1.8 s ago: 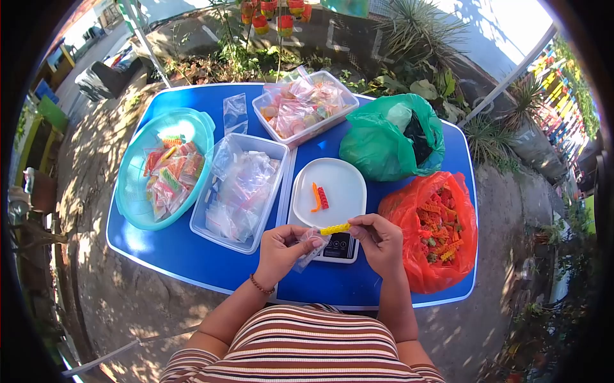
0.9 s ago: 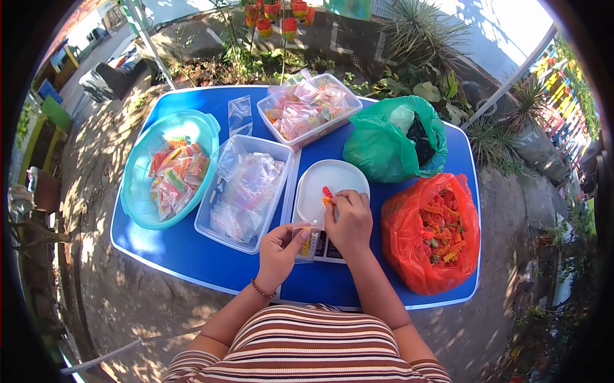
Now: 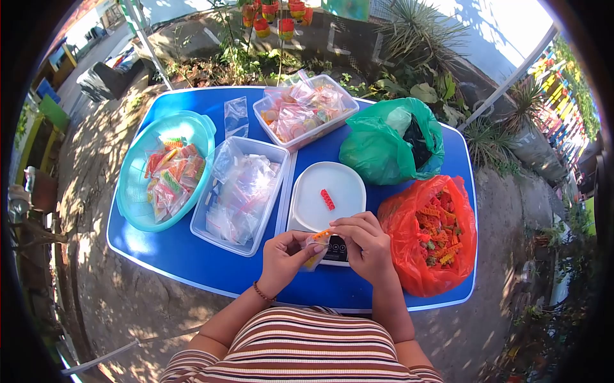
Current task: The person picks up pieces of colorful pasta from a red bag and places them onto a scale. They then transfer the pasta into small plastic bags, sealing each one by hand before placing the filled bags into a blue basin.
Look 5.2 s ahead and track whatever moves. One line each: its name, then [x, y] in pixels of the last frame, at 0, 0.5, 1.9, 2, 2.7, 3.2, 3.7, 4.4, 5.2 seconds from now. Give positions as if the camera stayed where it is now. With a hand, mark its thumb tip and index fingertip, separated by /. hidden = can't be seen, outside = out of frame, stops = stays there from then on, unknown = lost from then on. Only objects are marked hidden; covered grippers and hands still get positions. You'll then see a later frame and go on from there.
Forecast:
small clear plastic bag: [314, 253] [322, 270] [317, 267] [314, 262] [312, 254] [317, 264] [313, 260] [320, 267] [326, 261]
yellow pasta piece: [311, 259] [321, 275] [314, 271] [311, 268] [311, 270] [310, 271] hidden hidden hidden
orange pasta piece: [322, 235] [327, 255] hidden hidden hidden hidden hidden hidden [330, 259]
red pasta piece: [327, 199] [327, 199] [327, 199] [327, 199] [332, 238] [330, 252] [316, 261] [318, 270] [324, 267]
left hand: [317, 248]/[315, 239] [319, 249]/[327, 251] [316, 251]/[322, 251] [311, 247]/[317, 251] [315, 248]/[314, 239] [316, 246]/[323, 242] [315, 240]/[317, 243] [320, 248]/[322, 243] [321, 251]/[322, 247]
right hand: [343, 234]/[335, 229] [337, 247]/[337, 241] [329, 254]/[327, 248] [335, 231]/[333, 225] [342, 240]/[345, 232] [338, 246]/[338, 241] [326, 261]/[327, 253] [332, 258]/[333, 255] [343, 256]/[346, 252]

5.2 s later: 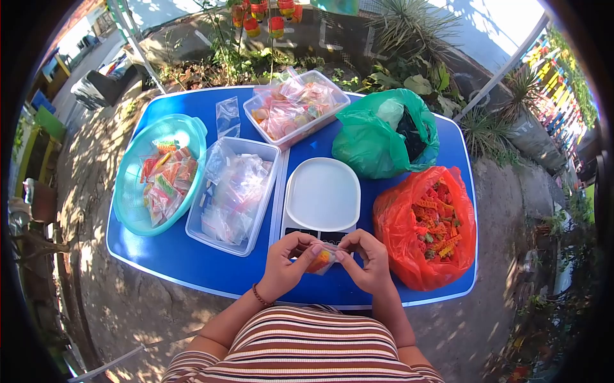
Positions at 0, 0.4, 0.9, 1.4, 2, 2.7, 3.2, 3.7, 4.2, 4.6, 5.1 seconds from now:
small clear plastic bag: [321, 259] [324, 254] [323, 257] [329, 246] [224, 213] [159, 187] stops
yellow pasta piece: hidden hidden hidden [330, 246] [223, 212] [156, 188] stops
orange pasta piece: [324, 257] [325, 256] hidden hidden [214, 214] hidden hidden hidden hidden hidden hidden
red pasta piece: [316, 264] hidden hidden hidden [223, 213] hidden hidden hidden hidden hidden hidden
left hand: [316, 249]/[317, 244] [318, 250]/[318, 249] [321, 255]/[320, 253] [324, 259]/[324, 251] [225, 243]/[219, 236] [165, 216]/[158, 204] [302, 250]/[303, 224] [389, 271]/[419, 246] [377, 268]/[395, 251] [377, 271]/[396, 249] [377, 274]/[395, 249]
right hand: [338, 252]/[341, 249] [337, 256]/[341, 252] [329, 255]/[332, 251] [333, 256]/[332, 243] [237, 237]/[229, 226] [181, 220]/[168, 200] [332, 243]/[334, 224] [412, 261]/[417, 249] [447, 254]/[450, 245] [438, 233]/[439, 222] [427, 226]/[435, 221]

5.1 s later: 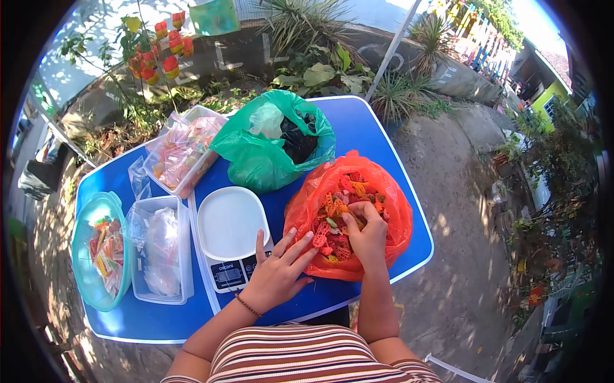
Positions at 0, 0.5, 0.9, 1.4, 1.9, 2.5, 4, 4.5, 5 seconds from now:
long orange pasta piece: hidden [360, 205] [328, 216] [227, 221] [224, 234] stops
yellow spiral pasta piece: hidden [358, 223] [340, 226] [242, 229] [244, 226] [232, 231] stops
left hand: [308, 281]/[315, 252] [302, 282]/[309, 254] [291, 276]/[294, 256] [222, 273]/[220, 260] [222, 274]/[219, 263] [262, 279]/[263, 260] [304, 289]/[313, 274] [304, 288]/[313, 274] [298, 288]/[307, 275]
right hand: [344, 216]/[352, 207] [362, 209]/[365, 197] [328, 231]/[333, 215] [227, 232]/[233, 223] [236, 226]/[238, 220] [299, 227]/[299, 221] [350, 190]/[343, 179] [345, 190]/[344, 186] [366, 205]/[366, 198]

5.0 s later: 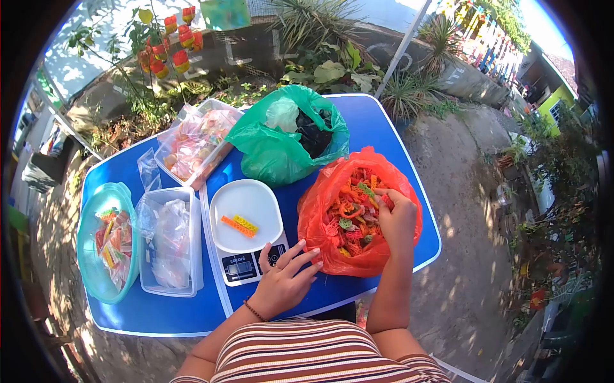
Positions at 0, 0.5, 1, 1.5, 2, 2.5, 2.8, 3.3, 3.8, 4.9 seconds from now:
green pasta piece: [367, 191] [276, 213] [240, 212] stops
red spiral pasta piece: hidden [301, 216] [256, 211] [264, 217] [246, 222] stops
small clear zip bag: hidden hidden hidden hidden hidden hidden hidden hidden [156, 240] [238, 287]
left hand: [311, 281]/[320, 269] [272, 264]/[274, 247] [239, 271]/[235, 256] [231, 267]/[228, 251] [220, 265]/[215, 250] [221, 264]/[218, 251] [218, 264]/[215, 250] [184, 247]/[181, 237] [161, 234]/[152, 241] [213, 270]/[223, 267]
right hand: [379, 200]/[379, 193] [287, 221]/[284, 213] [254, 217]/[253, 207] [270, 223]/[268, 215] [262, 223]/[260, 215] [268, 276]/[267, 272] [267, 274]/[268, 270] [267, 277]/[266, 273] [266, 277]/[265, 273] [251, 272]/[254, 266]

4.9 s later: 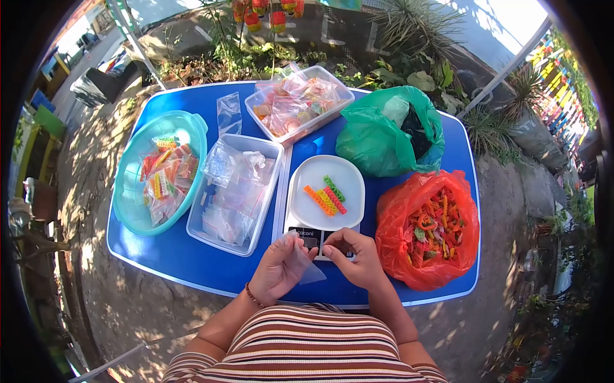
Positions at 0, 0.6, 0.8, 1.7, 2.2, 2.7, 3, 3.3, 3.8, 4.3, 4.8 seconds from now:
long orange pasta piece: [319, 201] [329, 218] [345, 237] [321, 271] [319, 269] [308, 267] [310, 259] [312, 262] [314, 266] [316, 270] [302, 260]
red spiral pasta piece: [335, 200] [335, 200] [335, 200] [335, 200] [335, 200] [335, 200] [329, 211] [338, 241] [329, 252] [322, 266] [306, 256]
small clear zip bag: [304, 262] [304, 259] [309, 255] [319, 276] [319, 268] [310, 264] [305, 261] [313, 259] [320, 268] [321, 267] [305, 255]
left hand: [283, 237]/[296, 237] [311, 254]/[307, 247] [317, 257]/[311, 248] [326, 274]/[328, 266] [319, 262]/[326, 260] [304, 243]/[315, 246] [306, 250]/[309, 246] [315, 256]/[317, 245] [322, 254]/[326, 248] [318, 250]/[325, 250] [302, 241]/[308, 238]
right hand: [325, 251]/[328, 246] [350, 224]/[351, 217] [365, 234]/[367, 224] [332, 274]/[337, 267] [324, 283]/[329, 271] [347, 213]/[348, 207] [346, 219]/[346, 213] [359, 237]/[354, 230] [339, 247]/[339, 242] [334, 250]/[334, 246] [334, 218]/[337, 213]

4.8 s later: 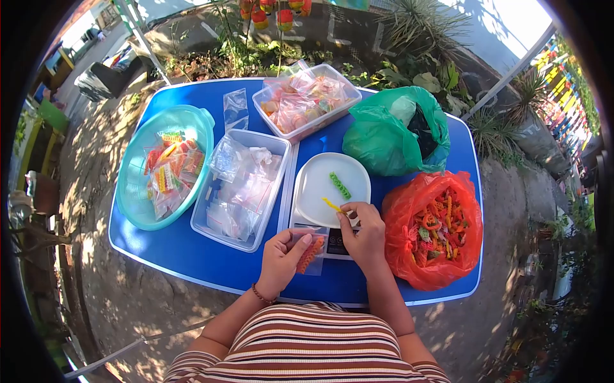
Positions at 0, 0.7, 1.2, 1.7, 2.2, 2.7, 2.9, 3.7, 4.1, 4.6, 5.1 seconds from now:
long orange pasta piece: [307, 257] [315, 271] [315, 269] [319, 268] [319, 268] [312, 261] hidden hidden hidden hidden hidden
yellow spiral pasta piece: [332, 206] [336, 244] [323, 251] [328, 257] [319, 257] hidden hidden hidden hidden hidden hidden
green pasta piece: [340, 186] [340, 186] [340, 186] [340, 186] [340, 186] [336, 202] [347, 226] [337, 249] [328, 255] hidden hidden
red spiral pasta piece: [312, 253] [322, 269] [321, 266] [325, 267] [330, 262] [318, 254] hidden hidden hidden hidden hidden
small clear zip bag: [310, 252] [322, 267] [321, 263] [325, 265] [326, 261] [317, 253] [320, 255] [331, 264] [328, 260] [329, 254] [334, 258]
left hand: [308, 237]/[313, 235] [324, 247]/[331, 245] [318, 240]/[331, 242] [323, 243]/[334, 247] [318, 236]/[331, 241] [320, 245]/[324, 241] [327, 252]/[326, 244] [328, 248]/[339, 251] [326, 242]/[339, 240] [331, 249]/[334, 249] [337, 253]/[336, 252]
right hand: [340, 216]/[343, 211] [341, 245]/[346, 238] [332, 249]/[333, 240] [333, 254]/[337, 244] [343, 243]/[341, 236] [347, 212]/[347, 204] [362, 228]/[359, 217] [342, 246]/[348, 242] [335, 254]/[337, 250] [346, 256]/[348, 252] [343, 254]/[345, 254]

